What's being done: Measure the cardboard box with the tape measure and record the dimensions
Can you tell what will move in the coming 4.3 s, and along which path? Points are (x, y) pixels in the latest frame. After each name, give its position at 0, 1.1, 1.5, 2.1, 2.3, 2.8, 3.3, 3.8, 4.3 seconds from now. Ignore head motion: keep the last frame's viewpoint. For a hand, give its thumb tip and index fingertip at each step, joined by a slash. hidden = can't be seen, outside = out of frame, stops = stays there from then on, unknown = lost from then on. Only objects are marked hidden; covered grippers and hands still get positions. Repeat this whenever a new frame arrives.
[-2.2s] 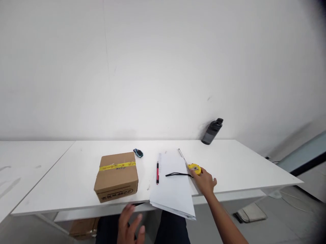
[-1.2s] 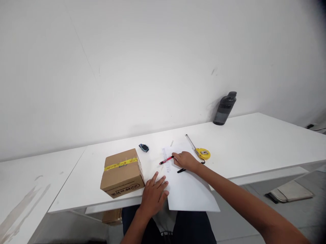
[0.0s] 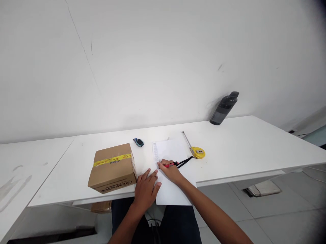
cardboard box with yellow tape: (113, 167) (113, 167) (113, 167) (113, 167) (113, 167) (113, 167) (113, 167) (114, 172) (114, 175)
yellow tape measure: (198, 152) (198, 152) (198, 152) (198, 152) (198, 152) (198, 152) (198, 152) (191, 153) (154, 150)
red and black pen: (169, 165) (170, 166) (171, 165) (171, 165) (171, 164) (173, 163) (154, 166) stops
left hand: (158, 183)/(159, 178) (158, 184)/(160, 178) (159, 185)/(160, 178) (158, 184)/(159, 177) (158, 185)/(159, 177) (159, 187)/(160, 179) (131, 203)/(138, 200) (99, 180)/(96, 170) (99, 183)/(95, 173)
right hand: (158, 163)/(163, 170) (159, 163)/(166, 169) (160, 162)/(166, 168) (161, 161)/(167, 168) (160, 162)/(167, 168) (161, 159)/(166, 168) (174, 155)/(171, 147) (194, 151)/(195, 157) (153, 156)/(154, 143)

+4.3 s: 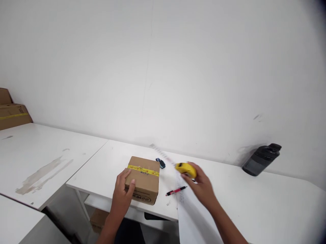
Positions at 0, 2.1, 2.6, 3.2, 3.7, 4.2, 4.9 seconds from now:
cardboard box with yellow tape: (142, 180) hidden (119, 176) (120, 172) stops
yellow tape measure: (186, 169) (150, 161) (160, 165) (229, 193) (233, 194) stops
red and black pen: (176, 191) (176, 191) (176, 191) (176, 191) (190, 183) (202, 202) (202, 197)
right hand: (184, 175)/(186, 163) (151, 164)/(147, 156) (160, 170)/(158, 161) (228, 200)/(222, 191) (190, 186)/(187, 181) (190, 189)/(188, 187) (185, 192)/(192, 206)

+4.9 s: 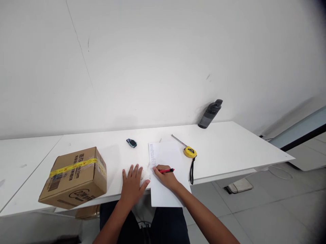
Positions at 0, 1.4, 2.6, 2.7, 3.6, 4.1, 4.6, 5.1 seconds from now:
cardboard box with yellow tape: (74, 177) (74, 177) (74, 177) (74, 177) (74, 177) (102, 177) (102, 178) (105, 177)
yellow tape measure: (190, 152) (190, 152) (190, 152) (190, 152) (157, 158) (121, 164) (118, 161) (121, 162)
left hand: (146, 180)/(143, 168) (145, 179)/(144, 172) (144, 180)/(143, 170) (143, 180)/(143, 172) (42, 207)/(26, 197) (78, 171)/(81, 163) (77, 172)/(82, 162) (76, 173)/(76, 162)

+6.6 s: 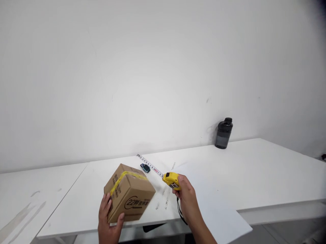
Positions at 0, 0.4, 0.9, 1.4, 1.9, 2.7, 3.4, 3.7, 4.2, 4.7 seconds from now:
cardboard box with yellow tape: (128, 192) (122, 198) (120, 191) stops
yellow tape measure: (172, 180) (132, 172) (133, 175) (180, 173) (216, 172) (219, 180) stops
red and black pen: (185, 195) (185, 195) (185, 195) (185, 195) (185, 195) (175, 195) (168, 193) stops
white paper sheets: (211, 202) (211, 202) (211, 202) (211, 202) (198, 196) (174, 193) stops
left hand: (121, 211)/(113, 200) (116, 228)/(101, 218) (110, 229)/(95, 220) outside/(165, 235) (186, 216)/(191, 216) (155, 226)/(163, 206) stops
right hand: (178, 176)/(172, 178) (137, 163)/(139, 166) (139, 164)/(141, 172) unknown

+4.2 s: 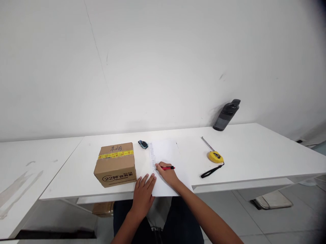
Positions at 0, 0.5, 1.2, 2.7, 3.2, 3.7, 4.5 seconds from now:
cardboard box with yellow tape: (116, 164) (116, 164) (116, 164) (118, 167) (123, 169) (122, 169) (127, 165)
yellow tape measure: (215, 157) (215, 157) (215, 157) (220, 159) (131, 164) (133, 163) (150, 161)
red and black pen: (167, 168) (167, 167) (165, 166) (140, 159) stops
left hand: (147, 194)/(156, 178) (148, 193)/(157, 177) (148, 193)/(157, 177) (107, 178)/(105, 168) (112, 176)/(110, 167) (111, 175)/(110, 167) (124, 178)/(121, 168)
right hand: (156, 164)/(160, 172) (157, 164)/(161, 172) (157, 164)/(162, 171) (216, 156)/(223, 155) (136, 163)/(135, 157) (136, 159)/(133, 155) (149, 163)/(153, 150)

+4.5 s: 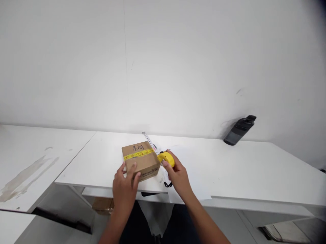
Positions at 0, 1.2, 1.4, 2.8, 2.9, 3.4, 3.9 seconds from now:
cardboard box with yellow tape: (140, 161) (118, 162) stops
yellow tape measure: (167, 159) (151, 155) (159, 151) (208, 161) stops
red and black pen: (155, 147) (155, 147) (155, 147) (155, 147) (185, 161) (188, 170) (185, 170)
left hand: (136, 172)/(134, 163) (108, 184)/(105, 177) (109, 189)/(105, 180) (168, 161)/(168, 162) (171, 164)/(170, 165) (165, 162)/(165, 158) (165, 162)/(164, 158)
right hand: (163, 161)/(166, 151) (150, 158)/(149, 152) (162, 154)/(159, 149) (190, 161)/(186, 156) (182, 159)/(181, 156) (176, 165)/(167, 170) (171, 171)/(177, 179)

